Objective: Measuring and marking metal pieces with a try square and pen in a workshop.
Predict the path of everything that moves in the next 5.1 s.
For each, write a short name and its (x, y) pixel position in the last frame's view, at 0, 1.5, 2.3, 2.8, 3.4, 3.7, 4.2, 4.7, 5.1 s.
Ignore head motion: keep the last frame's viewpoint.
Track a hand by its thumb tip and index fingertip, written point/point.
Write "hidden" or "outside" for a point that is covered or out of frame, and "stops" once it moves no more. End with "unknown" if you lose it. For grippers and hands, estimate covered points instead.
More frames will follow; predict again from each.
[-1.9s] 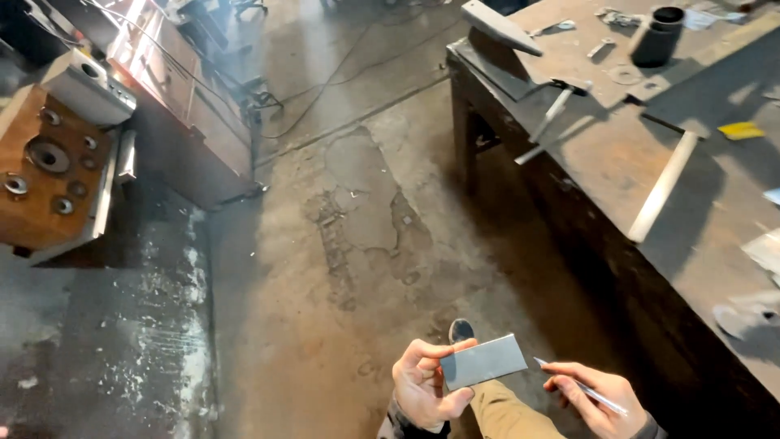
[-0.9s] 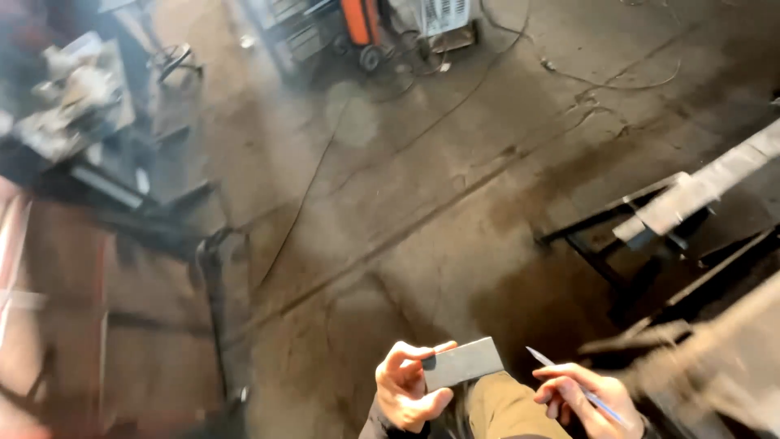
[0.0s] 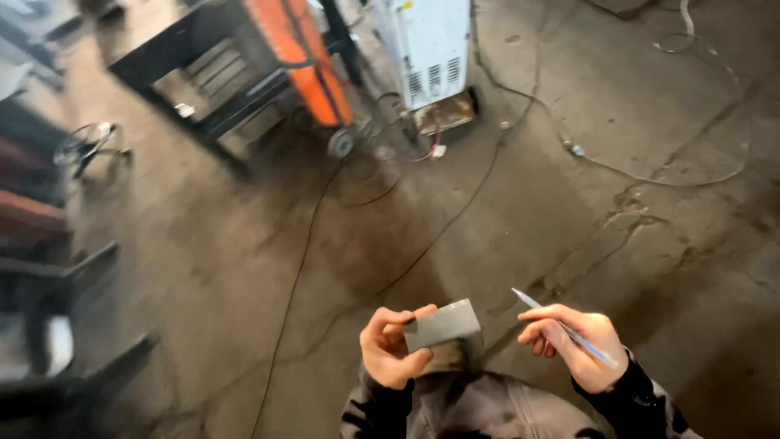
small rectangular metal plate: (441, 326) outside outside outside outside outside outside outside outside
blue ballpoint pen: (564, 328) outside outside outside outside outside outside outside outside
left hand: (425, 362)/(407, 327) outside outside outside outside outside outside outside outside
right hand: (552, 333)/(530, 334) outside outside outside outside outside outside unknown

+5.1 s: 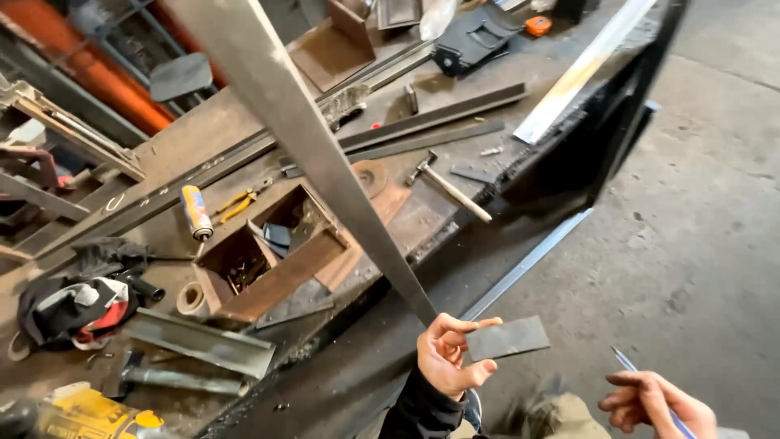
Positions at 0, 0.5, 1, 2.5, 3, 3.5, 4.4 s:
small rectangular metal plate: (507, 338) (518, 228) (521, 236) hidden outside outside outside
blue ballpoint pen: (652, 390) (610, 183) (540, 178) hidden hidden hidden outside
left hand: (487, 371)/(469, 334) (518, 255)/(489, 244) (555, 258)/(512, 259) outside outside outside unknown
right hand: (649, 378)/(615, 379) (597, 172)/(570, 187) (523, 186)/(508, 212) unknown

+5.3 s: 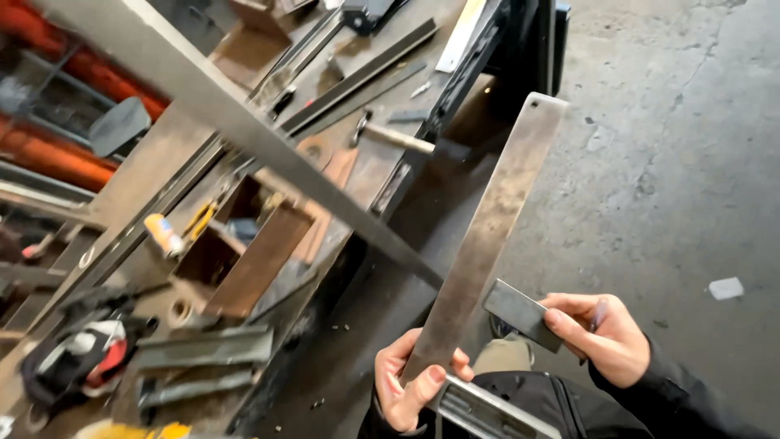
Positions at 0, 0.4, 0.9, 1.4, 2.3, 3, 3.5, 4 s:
small rectangular metal plate: (524, 315) (537, 185) (539, 97) (502, 67) (462, 48) (461, 36) stops
blue ballpoint pen: (596, 320) (608, 178) (608, 75) (559, 42) (505, 17) (490, 13) (492, 4) (495, 9)
steel try square: (478, 262) outside outside outside outside outside outside outside
left hand: (440, 377)/(454, 355) (509, 181)/(505, 197) (532, 82)/(533, 108) (509, 26)/(510, 37) (442, 48)/(454, 58) (424, 53)/(421, 58) (413, 44)/(398, 53) (417, 46)/(411, 35)
right hand: (553, 323)/(533, 328) (565, 191)/(557, 195) (581, 101)/(573, 106) (534, 74)/(520, 79) (486, 46)/(475, 49) (471, 32)/(451, 43) (472, 21)/(453, 38) (475, 27)/(450, 38)

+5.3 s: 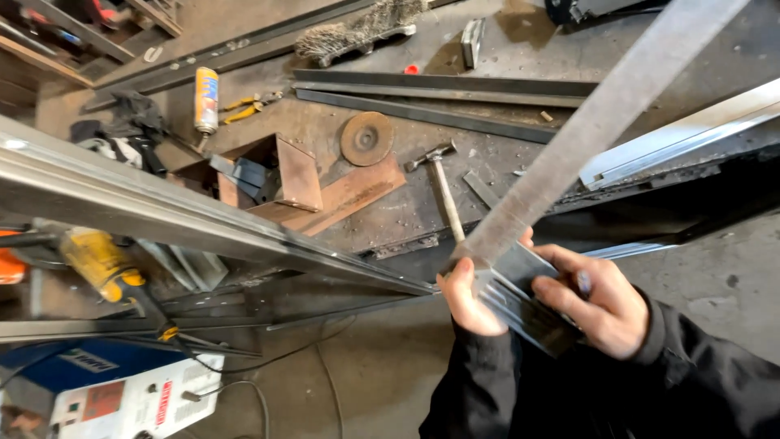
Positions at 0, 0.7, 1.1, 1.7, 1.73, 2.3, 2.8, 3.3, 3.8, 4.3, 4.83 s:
small rectangular metal plate: (526, 268) (464, 249) (528, 293) (453, 382) (441, 393) (310, 426) (233, 417) (217, 326) (211, 282) (216, 272) (208, 271)
blue ballpoint pen: (583, 283) (493, 255) (552, 298) (484, 382) (470, 392) (297, 394) (224, 216) (214, 270) (206, 283) (237, 274) (222, 277)
steel try square: (561, 165) (457, 158) (513, 226) (469, 268) (461, 274) (274, 363) (200, 367) (215, 264) (234, 228) (221, 219) (214, 219)
rusty two-compartment metal box: (262, 180) (262, 180) (262, 180) (262, 180) (262, 180) (262, 180) (270, 181) (224, 205) stops
left hand: (467, 269)/(498, 231) (423, 266)/(443, 229) (490, 305)/(510, 277) (436, 386)/(431, 363) (427, 393)/(423, 369) outside/(280, 427) (192, 424)/(203, 393) (190, 328)/(206, 309) (198, 283)/(215, 270) (189, 274)/(202, 270) (178, 274)/(196, 270)
right hand: (544, 289)/(518, 270) (467, 267)/(465, 257) (531, 318)/(525, 301) (461, 409)/(452, 389) (447, 420)/(441, 400) (287, 406)/(288, 389) (238, 220)/(227, 201) (215, 269)/(210, 253) (192, 287)/(197, 281) (218, 281)/(227, 283) (202, 286)/(214, 284)

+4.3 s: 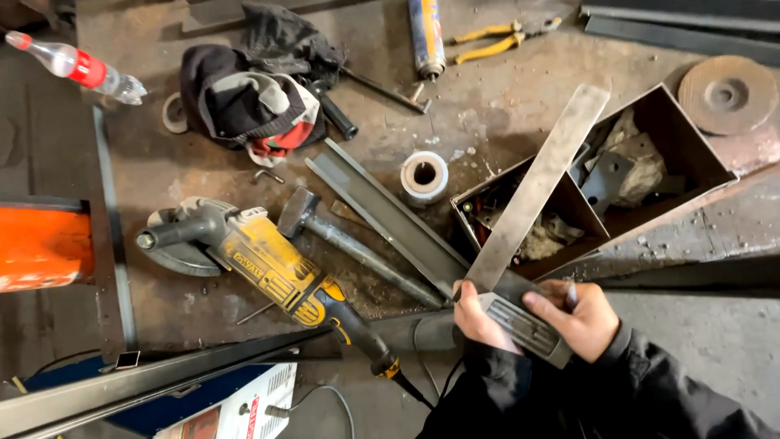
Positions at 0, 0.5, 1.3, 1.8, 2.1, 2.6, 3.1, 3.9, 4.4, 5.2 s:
small rectangular metal plate: (518, 290) (524, 291) (528, 292) (538, 289) (540, 303) (546, 299) (543, 334) (546, 366) (538, 352) (544, 341)
blue ballpoint pen: (570, 295) (562, 301) (574, 296) (587, 292) (591, 303) (620, 295) (652, 333) (683, 358) (673, 345) (674, 328)
steel try square: (526, 210) (525, 209) (512, 216) (511, 210) (520, 184) (494, 182) (464, 209) (438, 257) (441, 265) (452, 269)
left hand: (467, 292)/(485, 285) (466, 294)/(485, 286) (476, 298)/(487, 289) (493, 277)/(497, 296) (496, 294)/(497, 304) (485, 308)/(486, 310) (465, 363)/(468, 365) (478, 429)/(451, 378) (478, 418)/(462, 384) (493, 423)/(482, 377)
right hand: (533, 306)/(532, 306) (527, 316)/(530, 311) (541, 302)/(547, 319) (547, 298)/(563, 316) (549, 335)/(557, 317) (570, 308)/(575, 305) (590, 345)/(591, 343) (615, 381)/(605, 377) (604, 365)/(593, 362) (603, 356)/(607, 356)

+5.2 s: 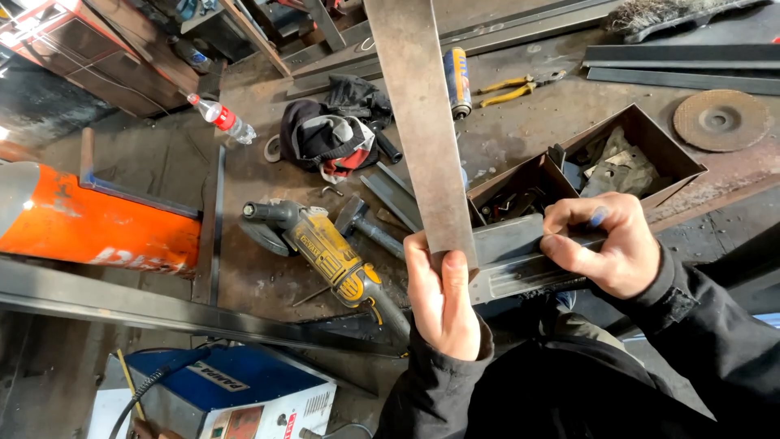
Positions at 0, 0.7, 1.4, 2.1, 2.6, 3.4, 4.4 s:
small rectangular metal plate: (508, 240) (505, 243) (497, 248) (492, 256) (500, 256) (496, 251) (524, 253)
blue ballpoint pen: (596, 219) (590, 222) (579, 226) (571, 232) (586, 235) (582, 236) hidden
steel try square: (429, 152) (428, 154) (416, 158) (412, 158) (419, 157) (416, 156) (470, 171)
left hand: (455, 256)/(453, 238) (458, 257)/(456, 241) (449, 259)/(451, 240) (446, 258)/(443, 225) (471, 265)/(470, 230) (469, 261)/(468, 249) (494, 249)/(496, 242)
right hand: (550, 247)/(554, 249) (546, 251)/(552, 252) (536, 250)/(541, 258) (531, 258)/(540, 266) (540, 256)/(544, 262) (538, 256)/(540, 255) (534, 300)/(534, 231)

